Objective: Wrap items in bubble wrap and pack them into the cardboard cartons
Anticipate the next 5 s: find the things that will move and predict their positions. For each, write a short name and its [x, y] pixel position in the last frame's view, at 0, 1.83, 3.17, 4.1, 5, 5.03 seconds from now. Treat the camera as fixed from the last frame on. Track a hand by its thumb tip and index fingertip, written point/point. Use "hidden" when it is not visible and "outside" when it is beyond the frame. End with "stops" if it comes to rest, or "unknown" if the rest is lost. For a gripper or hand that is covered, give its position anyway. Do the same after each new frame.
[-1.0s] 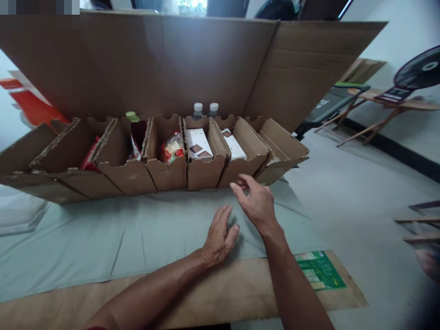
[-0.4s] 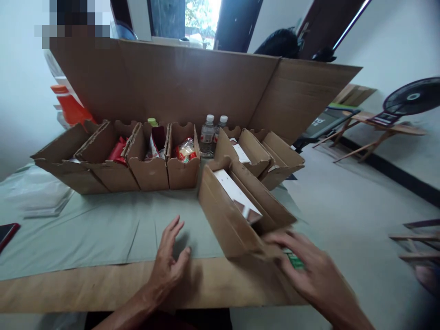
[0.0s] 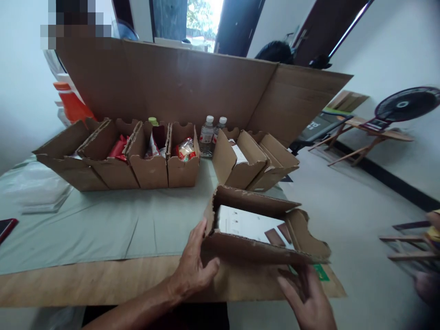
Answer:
cardboard carton holding a white box: [260, 234] [177, 187] [176, 190] [181, 189] [177, 188] [177, 189]
left hand: [212, 259]/[204, 221] [151, 219]/[143, 201] [151, 220]/[141, 200] [155, 214]/[148, 198] unknown
right hand: [278, 273]/[286, 253] [188, 170]/[192, 159] [201, 207]/[206, 201] [209, 210]/[214, 197] [186, 202]/[190, 181] [188, 201]/[192, 180]

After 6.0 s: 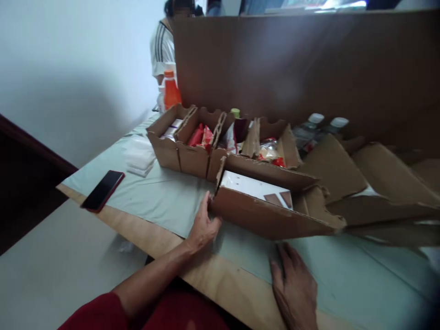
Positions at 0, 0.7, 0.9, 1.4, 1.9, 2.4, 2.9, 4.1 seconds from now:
narrow bubble wrap sheet: [140, 161] [140, 158] [131, 158] [201, 252] [216, 314] outside outside [245, 258]
left hand: [219, 219]/[209, 192] [136, 160]/[138, 153] [124, 159]/[124, 158] [190, 234]/[189, 230] [206, 284]/[216, 286] [181, 308]/[205, 308] [209, 320]/[211, 297] [220, 247]/[225, 242]
right hand: [272, 260]/[274, 245] [273, 257]/[275, 244] [273, 256]/[276, 244] [231, 292]/[232, 268] outside/[237, 325] outside outside [272, 281]/[270, 264]

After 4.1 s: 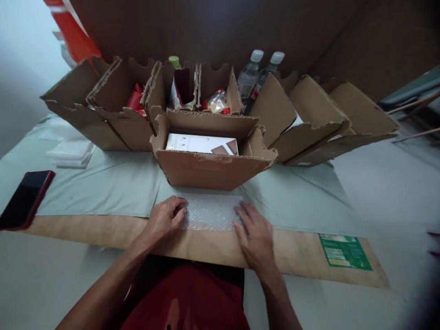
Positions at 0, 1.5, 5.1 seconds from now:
narrow bubble wrap sheet: [212, 212] [229, 231] [67, 151]
wide bubble wrap sheet: [71, 152] [71, 152] [124, 190]
left hand: [185, 212]/[190, 205] [212, 249]/[209, 234] [109, 187]/[118, 179]
right hand: [235, 222]/[233, 209] [255, 244]/[255, 220] unknown

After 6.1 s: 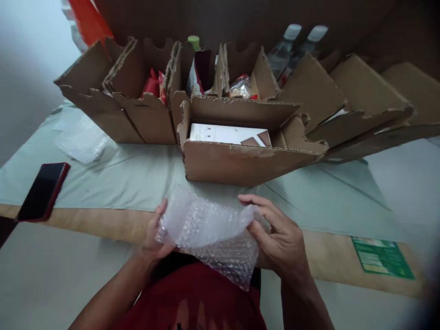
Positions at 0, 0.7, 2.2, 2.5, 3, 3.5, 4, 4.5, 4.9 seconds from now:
wide bubble wrap sheet: [210, 234] [238, 225] [234, 215] [235, 229] [242, 250] [237, 234] [240, 245] [263, 257] [252, 250]
left hand: [169, 200]/[189, 206] [192, 236]/[196, 217] [214, 218]/[221, 207] [196, 234]/[214, 220] [207, 258]/[221, 250] [199, 226]/[200, 215] [202, 219]/[203, 215] [255, 226]/[281, 222] [225, 280]/[249, 278]
right hand: [244, 214]/[238, 214] [286, 218]/[288, 210] [286, 289]/[260, 273] [276, 277]/[268, 246] [289, 277]/[277, 266] [268, 232]/[279, 217] [276, 254]/[278, 236] [277, 283]/[276, 260] [271, 288]/[259, 271]

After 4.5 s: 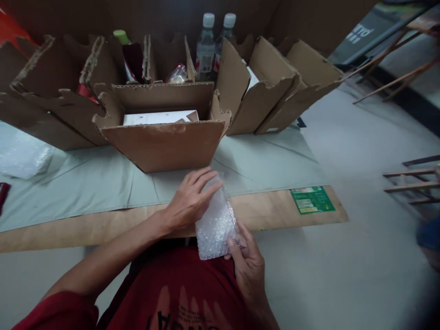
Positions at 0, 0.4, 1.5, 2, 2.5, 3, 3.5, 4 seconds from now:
wide bubble wrap sheet: [216, 220] [208, 217] [205, 203] [203, 210] [208, 200] [197, 216] [194, 218] [236, 81]
left hand: [204, 195]/[221, 185] [185, 249]/[203, 239] [189, 214]/[194, 203] [191, 211]/[194, 201] [182, 215]/[183, 198] [187, 227]/[195, 213] [183, 219]/[191, 213] [168, 210]/[174, 199]
right hand: [229, 237]/[231, 221] [223, 243]/[218, 234] [213, 231]/[203, 221] [211, 212]/[210, 204] [211, 207]/[209, 199] [206, 235]/[209, 194] [198, 224]/[197, 208] [229, 90]/[248, 59]

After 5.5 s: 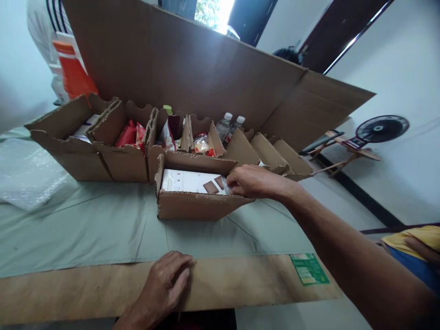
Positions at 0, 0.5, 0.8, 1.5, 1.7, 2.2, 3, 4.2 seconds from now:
cardboard carton holding a white box: [199, 191] [199, 191] [214, 196] [248, 227] [239, 229] [253, 224] [248, 194] [237, 156]
wide bubble wrap sheet: [232, 186] [231, 185] [241, 191] [280, 218] [269, 215] [272, 242] [251, 213] [237, 161]
left hand: [185, 268]/[195, 264] [149, 224]/[139, 202] [189, 221]/[175, 197] [210, 291]/[192, 246] [202, 294]/[188, 253] [204, 224]/[203, 200] [218, 241]/[217, 211] [213, 243]/[221, 227]
right hand: [236, 188]/[231, 193] [253, 215]/[249, 206] [233, 218]/[235, 210] [287, 248]/[279, 226] [273, 235]/[264, 219] [276, 282]/[276, 263] [244, 229]/[245, 224] [221, 179]/[217, 163]

